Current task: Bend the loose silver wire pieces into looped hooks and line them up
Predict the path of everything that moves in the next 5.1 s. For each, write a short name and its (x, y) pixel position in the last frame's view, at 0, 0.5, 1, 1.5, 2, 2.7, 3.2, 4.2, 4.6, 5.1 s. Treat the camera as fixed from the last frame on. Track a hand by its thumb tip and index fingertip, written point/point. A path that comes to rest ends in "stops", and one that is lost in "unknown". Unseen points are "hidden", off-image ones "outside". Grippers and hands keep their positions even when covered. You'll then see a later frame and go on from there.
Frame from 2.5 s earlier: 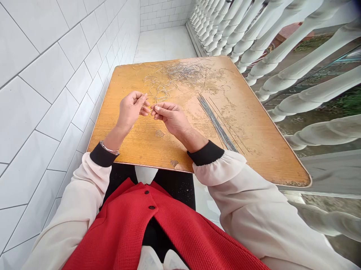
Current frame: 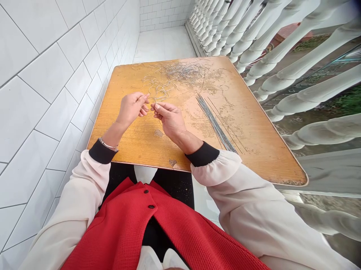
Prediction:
thin silver wire piece: (152, 100) (152, 102) (152, 107) (152, 119) (154, 119) (153, 119) (153, 122) (162, 112) (164, 112) (167, 107)
left hand: (151, 91)/(148, 105) (153, 95)/(148, 107) (148, 89)/(146, 105) (146, 102)/(147, 107) (148, 102)/(148, 109) (149, 103)/(149, 112) (149, 102)/(149, 110) (157, 131)/(163, 127) (161, 128)/(164, 129) (160, 126)/(155, 133)
right hand: (151, 104)/(152, 107) (151, 106)/(152, 108) (152, 104)/(153, 108) (149, 111)/(151, 112) (149, 112)/(151, 115) (149, 112)/(152, 109) (152, 106)/(155, 112) (162, 96)/(165, 103) (164, 93)/(167, 100) (170, 89)/(172, 97)

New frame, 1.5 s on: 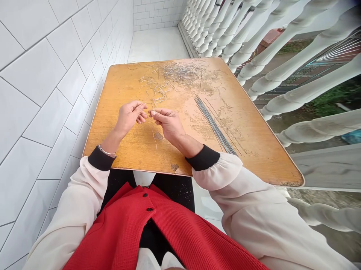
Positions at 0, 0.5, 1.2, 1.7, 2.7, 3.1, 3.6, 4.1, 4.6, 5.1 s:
thin silver wire piece: (152, 121) (153, 121) (152, 122) (152, 125) (161, 115) (163, 114) (167, 110) (164, 111) (160, 112) (150, 109)
left hand: (145, 103)/(146, 109) (146, 103)/(147, 111) (148, 105)/(148, 114) (148, 104)/(148, 113) (157, 134)/(163, 129) (160, 131)/(163, 132) (160, 129)/(155, 136) (162, 124)/(164, 128) (159, 126)/(160, 132) (147, 103)/(149, 104)
right hand: (149, 114)/(150, 114) (149, 114)/(151, 117) (149, 114)/(151, 111) (151, 108)/(154, 114) (161, 98)/(165, 105) (164, 95)/(166, 102) (169, 90)/(171, 98) (163, 95)/(166, 102) (161, 98)/(164, 103) (150, 111)/(152, 109)

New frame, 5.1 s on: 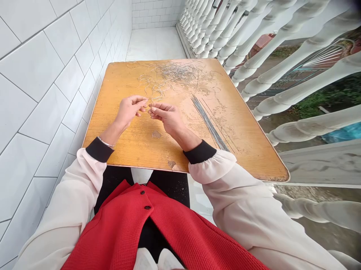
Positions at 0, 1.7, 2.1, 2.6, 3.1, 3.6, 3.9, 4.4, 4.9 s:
thin silver wire piece: (149, 107) (119, 103) (120, 103) stops
thin silver wire piece: hidden hidden (162, 97) (150, 109) (149, 105) (155, 99) (155, 99) (158, 101) (160, 104)
left hand: (145, 101)/(147, 102) (113, 98)/(115, 97) (130, 88)/(134, 91) (148, 95)/(147, 103) (135, 89)/(138, 101) (134, 92)/(138, 103) (138, 93)/(142, 105) (141, 99)/(141, 106) (145, 109)/(149, 112)

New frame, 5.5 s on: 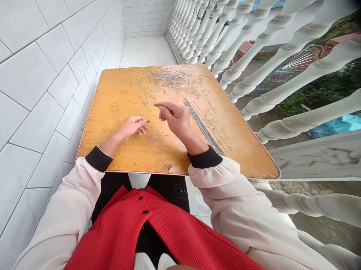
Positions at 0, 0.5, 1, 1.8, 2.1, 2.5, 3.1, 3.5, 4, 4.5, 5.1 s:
thin silver wire piece: (149, 110) (141, 119) (146, 104) (159, 109) (150, 111) (144, 116) (143, 112) (147, 110) (146, 110) (147, 110) (148, 112)
left hand: (147, 117)/(149, 123) (140, 106)/(139, 109) (127, 102)/(125, 105) (150, 122)/(149, 123) (143, 114)/(144, 113) (140, 112)/(142, 109) (140, 101)/(139, 108) (138, 112)/(142, 109) (141, 112)/(141, 114) (142, 111)/(140, 114) (141, 104)/(140, 99)
right hand: (156, 105)/(153, 108) (147, 122)/(142, 125) (166, 99)/(164, 105) (166, 97)/(160, 104) (154, 107)/(156, 115) (148, 126)/(151, 131) (142, 117)/(145, 123) (145, 114)/(147, 121) (142, 114)/(146, 123) stops

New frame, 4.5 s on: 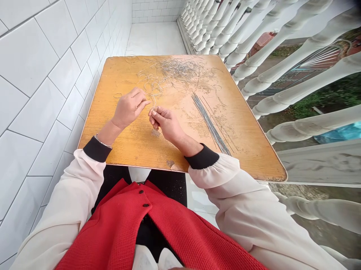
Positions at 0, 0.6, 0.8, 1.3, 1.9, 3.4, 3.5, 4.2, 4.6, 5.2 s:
thin silver wire piece: (152, 102) (154, 105) (151, 103) (151, 108) (148, 106) (154, 107) (152, 107) (144, 106) (142, 104) (141, 103)
left hand: (148, 103)/(145, 107) (147, 95)/(146, 90) (142, 95)/(141, 96) (151, 102)/(147, 105) (146, 104)/(144, 106) (155, 104)/(153, 109) (153, 102)/(149, 108) (144, 91)/(143, 96) (142, 91)/(142, 95) (133, 79)/(139, 93)

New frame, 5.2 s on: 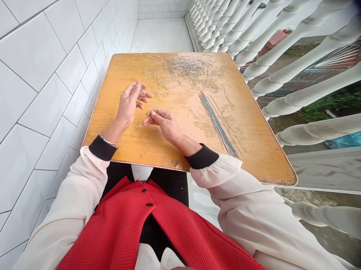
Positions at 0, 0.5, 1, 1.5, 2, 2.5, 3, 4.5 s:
thin silver wire piece: (147, 100) (148, 93) (145, 96) (143, 97) (145, 98) (142, 101) (157, 99) (157, 99)
left hand: (140, 76)/(146, 90) (151, 95)/(148, 81) (148, 90)/(146, 81) (148, 90)/(150, 88) (149, 87)/(151, 86) (134, 75)/(147, 96) (152, 96)/(156, 96) (153, 106)/(152, 96)
right hand: (149, 109)/(148, 117) (151, 108)/(149, 113) (148, 113)/(145, 116) (148, 112)/(147, 117) (148, 112)/(148, 117) (140, 121)/(140, 126) (150, 107)/(151, 116) (155, 107)/(152, 114)

